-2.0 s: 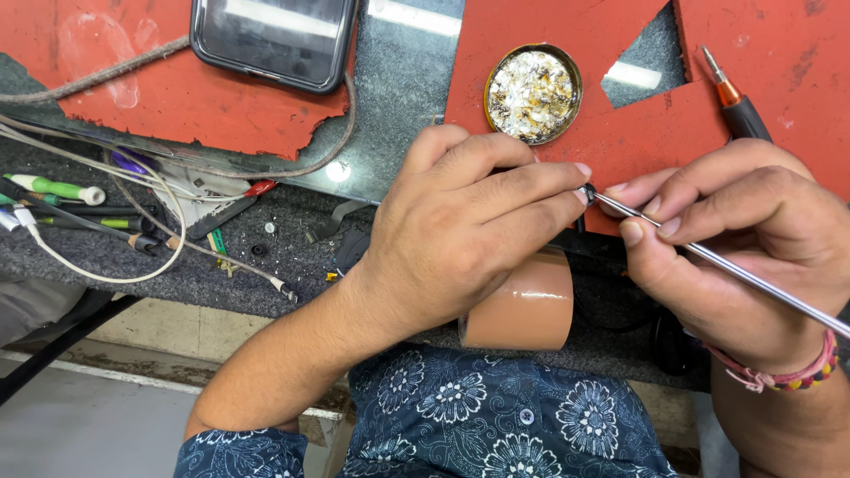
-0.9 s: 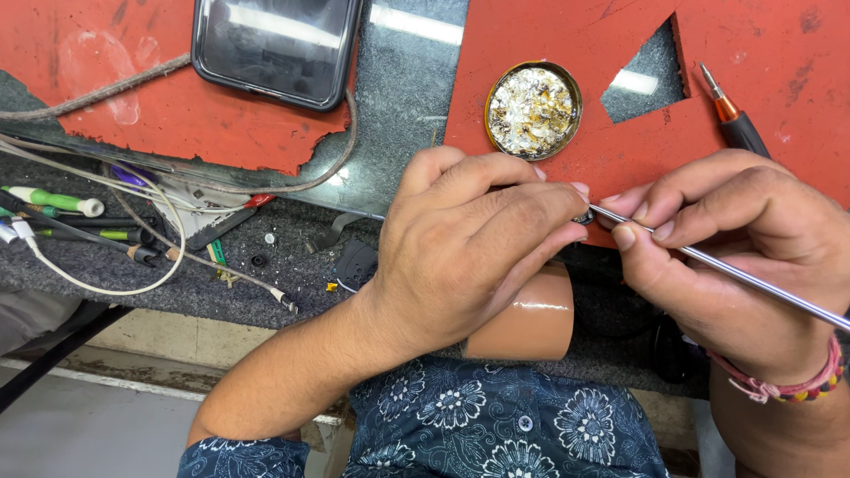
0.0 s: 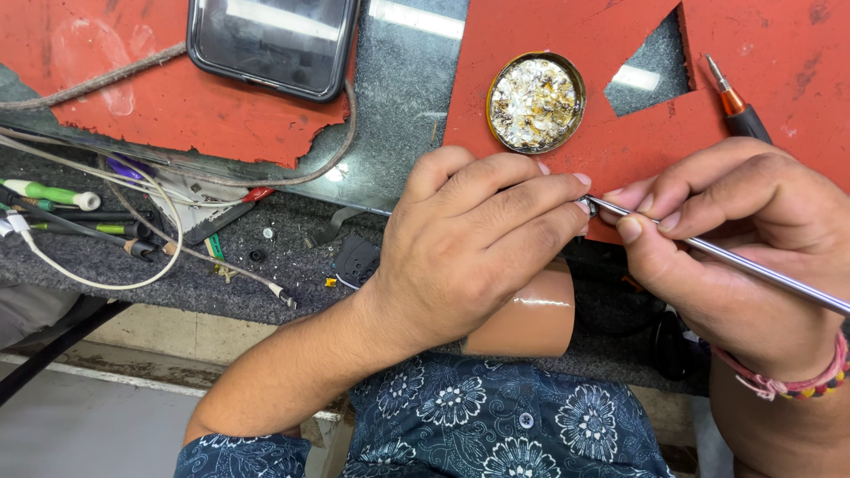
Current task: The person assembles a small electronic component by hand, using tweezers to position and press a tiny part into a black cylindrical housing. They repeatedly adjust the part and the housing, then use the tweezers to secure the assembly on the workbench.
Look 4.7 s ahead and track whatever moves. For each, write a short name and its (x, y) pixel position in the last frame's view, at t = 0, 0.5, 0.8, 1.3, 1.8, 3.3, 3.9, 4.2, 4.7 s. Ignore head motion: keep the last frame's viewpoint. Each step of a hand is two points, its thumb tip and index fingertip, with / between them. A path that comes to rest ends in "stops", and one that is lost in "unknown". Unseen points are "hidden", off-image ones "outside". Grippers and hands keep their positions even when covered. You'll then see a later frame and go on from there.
silver metal tweezers: (730, 258) (725, 274) (722, 274) (719, 276) (726, 271) (714, 276) (715, 268) (719, 264) (712, 271)
left hand: (559, 237)/(575, 210) (577, 238)/(571, 201) (578, 243)/(575, 203) (578, 243)/(573, 207) (549, 246)/(571, 215) (562, 234)/(576, 215) (577, 233)/(586, 200) (571, 232)/(583, 201) (568, 234)/(580, 200)
right hand: (631, 220)/(679, 226) (616, 243)/(666, 248) (614, 241)/(658, 243) (612, 236)/(655, 242) (637, 235)/(694, 244) (628, 231)/(680, 248) (626, 219)/(679, 239) (627, 218)/(683, 239) (629, 237)/(685, 244)

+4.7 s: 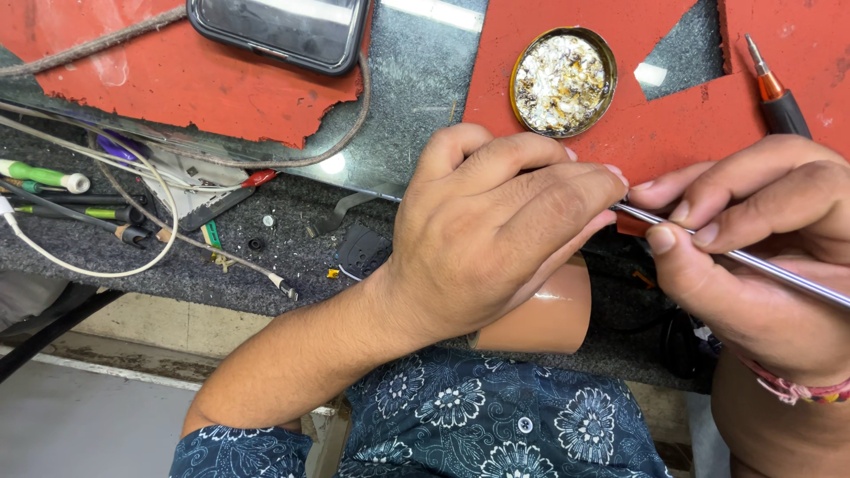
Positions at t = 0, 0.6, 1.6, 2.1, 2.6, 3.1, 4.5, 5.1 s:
silver metal tweezers: (749, 260) (741, 263) (754, 267) (753, 263) (756, 266) (757, 272) (728, 293) (796, 263)
small black earbud housing: (620, 200) (615, 194) (624, 193) (621, 193) (624, 194) (627, 200) (630, 171) (643, 175)
left hand: (596, 220)/(616, 182) (595, 222)/(599, 205) (582, 223)/(613, 195) (581, 220)/(602, 198) (584, 221)/(611, 197) (592, 230)/(610, 206) (597, 204)/(625, 174) (618, 199)/(638, 153)
right hand: (658, 225)/(721, 231) (631, 220)/(693, 228) (664, 228)/(711, 243) (665, 226)/(712, 240) (668, 228)/(718, 245) (671, 233)/(716, 247) (663, 213)/(661, 184) (719, 233)/(791, 209)

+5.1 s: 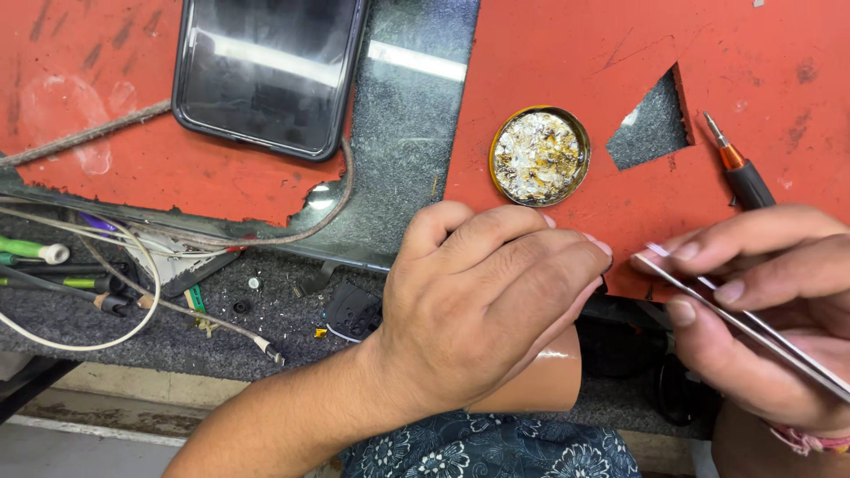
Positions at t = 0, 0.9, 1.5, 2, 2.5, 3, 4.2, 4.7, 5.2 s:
silver metal tweezers: (757, 332) (739, 273) (734, 273) (736, 267) (742, 271) (819, 331) outside outside outside
small black earbud housing: (607, 264) (602, 259) (599, 259) (596, 255) (598, 256) (620, 288) (767, 320) (741, 312) (742, 319)
left hand: (587, 281)/(601, 249) (584, 285)/(591, 258) (577, 292)/(589, 261) (570, 297)/(585, 255) (572, 281)/(590, 255) (603, 307)/(616, 276) (716, 329)/(781, 304) (697, 323)/(743, 281) (702, 325)/(740, 297)
right hand: (686, 298)/(748, 281) (671, 277)/(759, 247) (666, 268)/(741, 247) (691, 268)/(767, 240) (705, 274)/(731, 258) (748, 297)/(831, 300) (820, 375)/outside (781, 379)/outside (776, 382)/outside

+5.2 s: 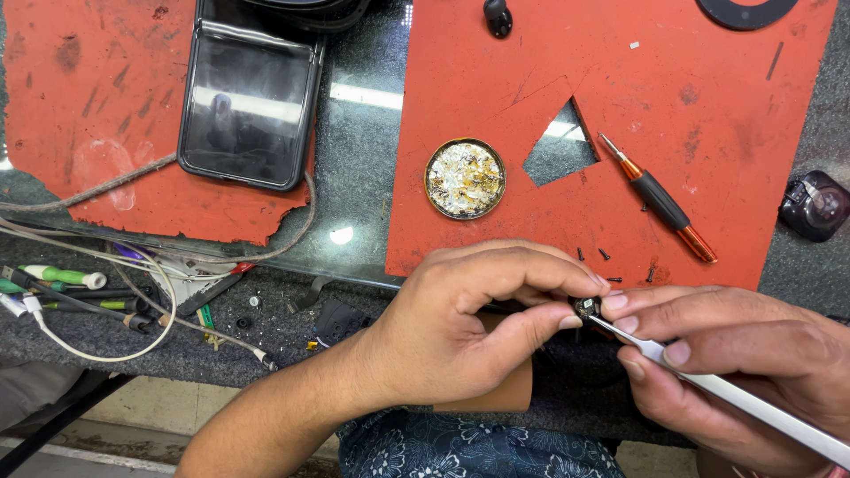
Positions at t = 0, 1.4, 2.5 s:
silver metal tweezers: (728, 390) (734, 380) (737, 366)
left hand: (561, 312)/(583, 290) (565, 312)/(587, 283) (583, 316)/(595, 300)
right hand: (638, 354)/(686, 333) (635, 334)/(687, 326) (658, 334)/(706, 324)

